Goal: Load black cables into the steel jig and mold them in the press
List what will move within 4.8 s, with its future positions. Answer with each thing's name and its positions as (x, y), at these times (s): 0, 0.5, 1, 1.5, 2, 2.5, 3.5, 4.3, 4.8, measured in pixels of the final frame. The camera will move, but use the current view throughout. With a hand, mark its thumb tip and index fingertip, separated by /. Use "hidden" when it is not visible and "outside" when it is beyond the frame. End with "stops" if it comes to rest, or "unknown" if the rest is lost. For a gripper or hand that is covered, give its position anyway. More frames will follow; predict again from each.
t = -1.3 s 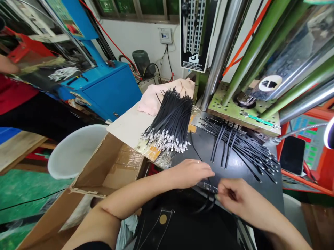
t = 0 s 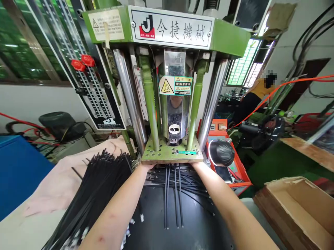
slotted steel jig bar: hidden outside outside outside outside outside (172, 162) (169, 169) (169, 169)
slotted steel jig bar: hidden (172, 162) (183, 211) (190, 220) (193, 219) (197, 222) stops
set of black cables with metal tips: hidden (166, 197) outside (187, 214) hidden hidden hidden hidden hidden
set of black cables with metal tips: hidden hidden outside outside outside outside (173, 192) stops

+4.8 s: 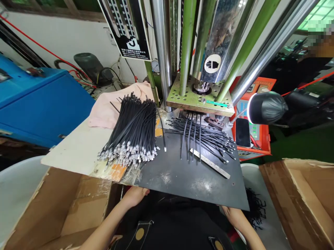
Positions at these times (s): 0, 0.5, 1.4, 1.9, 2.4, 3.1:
slotted steel jig bar: (210, 163) (210, 163) (210, 163) (210, 163) (190, 179) (186, 179)
set of black cables with metal tips: hidden hidden (120, 142) (146, 169) (169, 192) (185, 197)
single black cable with metal tip: (162, 130) (162, 130) (163, 138) (164, 142) (171, 160) (190, 204)
left hand: (146, 188)/(146, 196) (154, 197)/(154, 200) (126, 142)/(129, 138) unknown
right hand: (220, 201)/(216, 202) (216, 210)/(214, 211) (168, 157)/(166, 153) (188, 160)/(180, 156) unknown

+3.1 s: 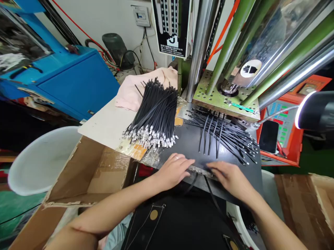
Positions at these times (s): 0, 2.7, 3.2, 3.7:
slotted steel jig bar: (201, 171) hidden hidden (191, 172)
set of black cables with metal tips: (202, 187) hidden hidden (214, 200)

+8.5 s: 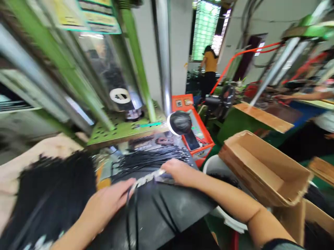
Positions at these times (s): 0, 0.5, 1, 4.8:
slotted steel jig bar: (149, 178) (140, 145) (140, 145) (136, 153)
set of black cables with metal tips: (149, 212) (150, 173) (149, 175) (139, 178)
right hand: (168, 172)/(163, 171) (155, 129)/(152, 126) (151, 135)/(148, 134) (109, 230)/(104, 230)

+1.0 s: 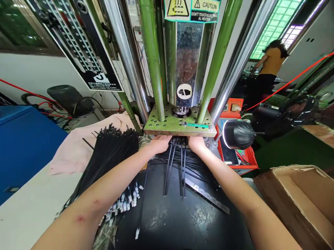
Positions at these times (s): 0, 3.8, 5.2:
slotted steel jig bar: (179, 141) (175, 148) (175, 148)
right hand: (189, 133)/(185, 131) (145, 213)/(141, 209) (171, 228)/(166, 231)

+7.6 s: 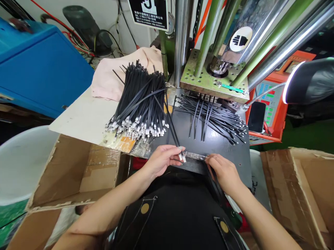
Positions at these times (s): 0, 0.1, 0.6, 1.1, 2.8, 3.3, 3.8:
slotted steel jig bar: (207, 98) (207, 98) (207, 98) (207, 98) (211, 92) (210, 130) (223, 144)
set of black cables with metal tips: (200, 120) (200, 120) (200, 120) (200, 120) (201, 125) (189, 141) (193, 153)
set of black cables with metal tips: (215, 184) (215, 185) (214, 181) (218, 183) hidden hidden (205, 174)
left hand: (183, 149)/(185, 150) (184, 149)/(186, 150) (168, 162)/(166, 169) (152, 146)/(159, 147) unknown
right hand: (211, 162)/(206, 164) (213, 160)/(205, 160) (223, 154)/(214, 149) (209, 160)/(206, 161) (225, 83)/(216, 81) unknown

